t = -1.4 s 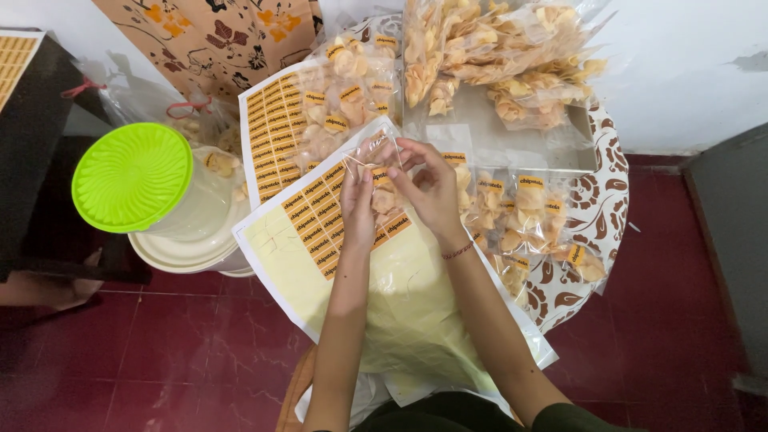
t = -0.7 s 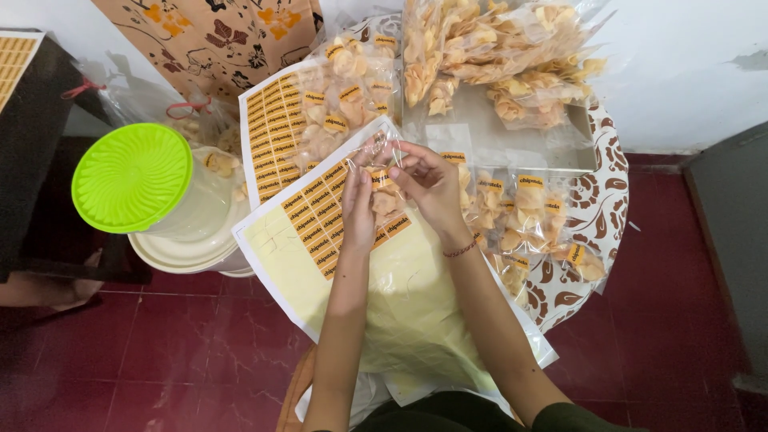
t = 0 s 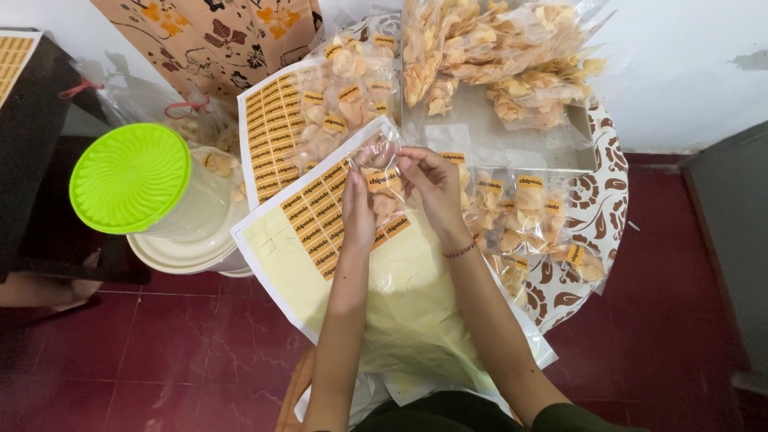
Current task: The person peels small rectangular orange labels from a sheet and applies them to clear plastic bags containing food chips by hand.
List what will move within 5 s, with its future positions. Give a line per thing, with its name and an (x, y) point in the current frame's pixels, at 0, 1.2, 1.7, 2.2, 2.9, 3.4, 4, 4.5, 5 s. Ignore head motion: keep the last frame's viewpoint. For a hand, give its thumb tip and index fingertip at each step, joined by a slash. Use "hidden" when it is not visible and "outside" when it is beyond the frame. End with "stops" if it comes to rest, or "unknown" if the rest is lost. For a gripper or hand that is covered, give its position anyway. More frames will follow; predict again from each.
labeled clear bag of chips: (384, 187) (406, 159) (456, 149) (444, 151) (434, 157) (430, 156) (433, 170) stops
left hand: (352, 170)/(365, 148) (380, 171)/(378, 144) (394, 175)/(384, 150) (400, 179)/(399, 157) (391, 179)/(394, 160) (412, 184)/(415, 159) (422, 190)/(423, 162) stops
right hand: (401, 162)/(397, 151) (427, 144)/(431, 130) (492, 143)/(498, 131) (469, 136)/(472, 126) (448, 141)/(463, 119) (440, 148)/(454, 123) (444, 149)/(454, 133) (440, 145)/(454, 128) (442, 147)/(487, 114)

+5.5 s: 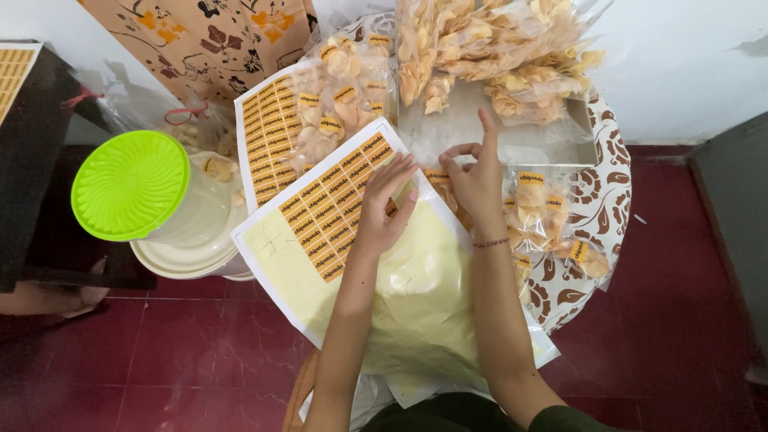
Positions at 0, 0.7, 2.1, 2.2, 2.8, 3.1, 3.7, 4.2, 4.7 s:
unlabeled clear bag of chips: (437, 94) (437, 94) (444, 86) (448, 86) (442, 88) (433, 69) (378, 236) (356, 260) (358, 275)
partly used sheet of orange labels: (388, 266) (388, 266) (388, 266) (388, 266) (388, 266) (388, 266) (388, 266) (408, 258) (447, 232)
left hand: (416, 191)/(419, 165) (423, 193)/(424, 164) (445, 104)/(437, 101) (454, 113)/(439, 101) (442, 93)/(431, 74) (442, 87)/(440, 75) (359, 234)/(362, 215) (328, 272)/(331, 258) (330, 293)/(332, 277)
right hand: (446, 158)/(484, 111) (442, 146)/(448, 138) (451, 155)/(460, 123) (451, 154)/(459, 125) (451, 156)/(458, 123) (458, 159)/(467, 120) (498, 183)/(499, 174) (427, 248)/(460, 211) (534, 237)/(536, 226)

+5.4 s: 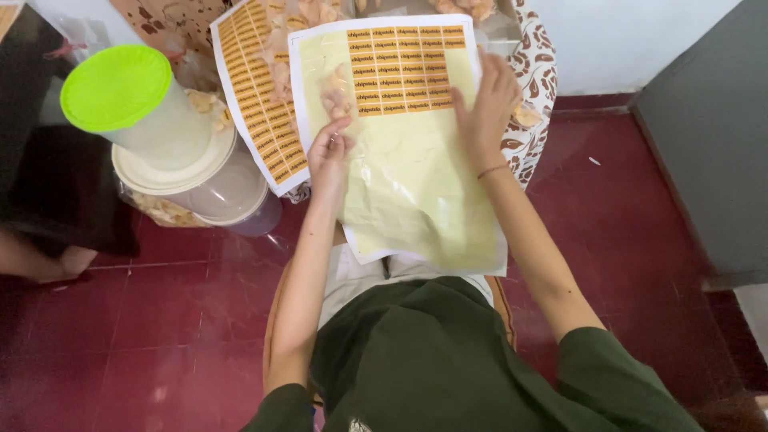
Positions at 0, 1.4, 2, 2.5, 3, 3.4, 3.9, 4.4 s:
unlabeled clear bag of chips: (336, 96) (331, 171) (327, 177) (285, 191) (325, 171) (324, 167) (314, 197) (323, 211)
partly used sheet of orange labels: (404, 139) (404, 170) (421, 160) (419, 158) (409, 157) (402, 178) (395, 187) (394, 187)
left hand: (343, 133)/(347, 122) (350, 196)/(312, 180) (347, 185)/(333, 187) (308, 188)/(313, 188) (347, 180)/(325, 169) (345, 188)/(342, 194) (325, 222)/(342, 227) (317, 243)/(341, 227)
right hand: (451, 84)/(483, 52) (378, 222)/(388, 185) (393, 214)/(407, 174) (393, 210)/(408, 172) (387, 212)/(396, 176) (397, 211)/(395, 189) (371, 223)/(376, 189) (370, 230)/(377, 208)

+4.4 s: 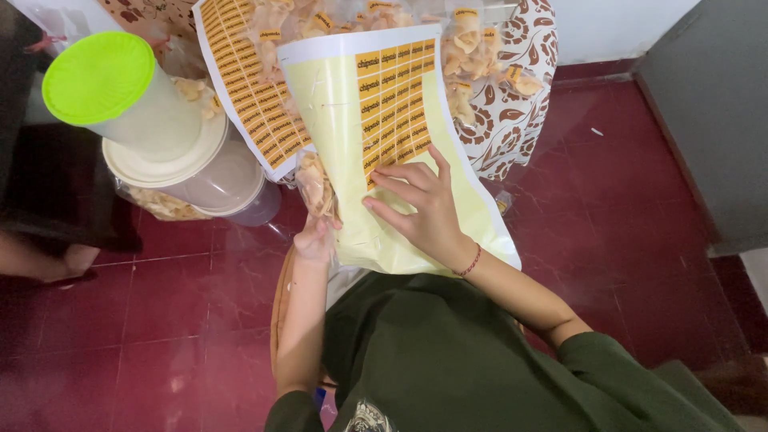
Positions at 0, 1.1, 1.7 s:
left hand: (311, 218)/(334, 200) (336, 217)/(344, 199) (327, 227)/(351, 204)
right hand: (365, 203)/(371, 178) (370, 202)/(375, 189) (379, 243)/(386, 187)

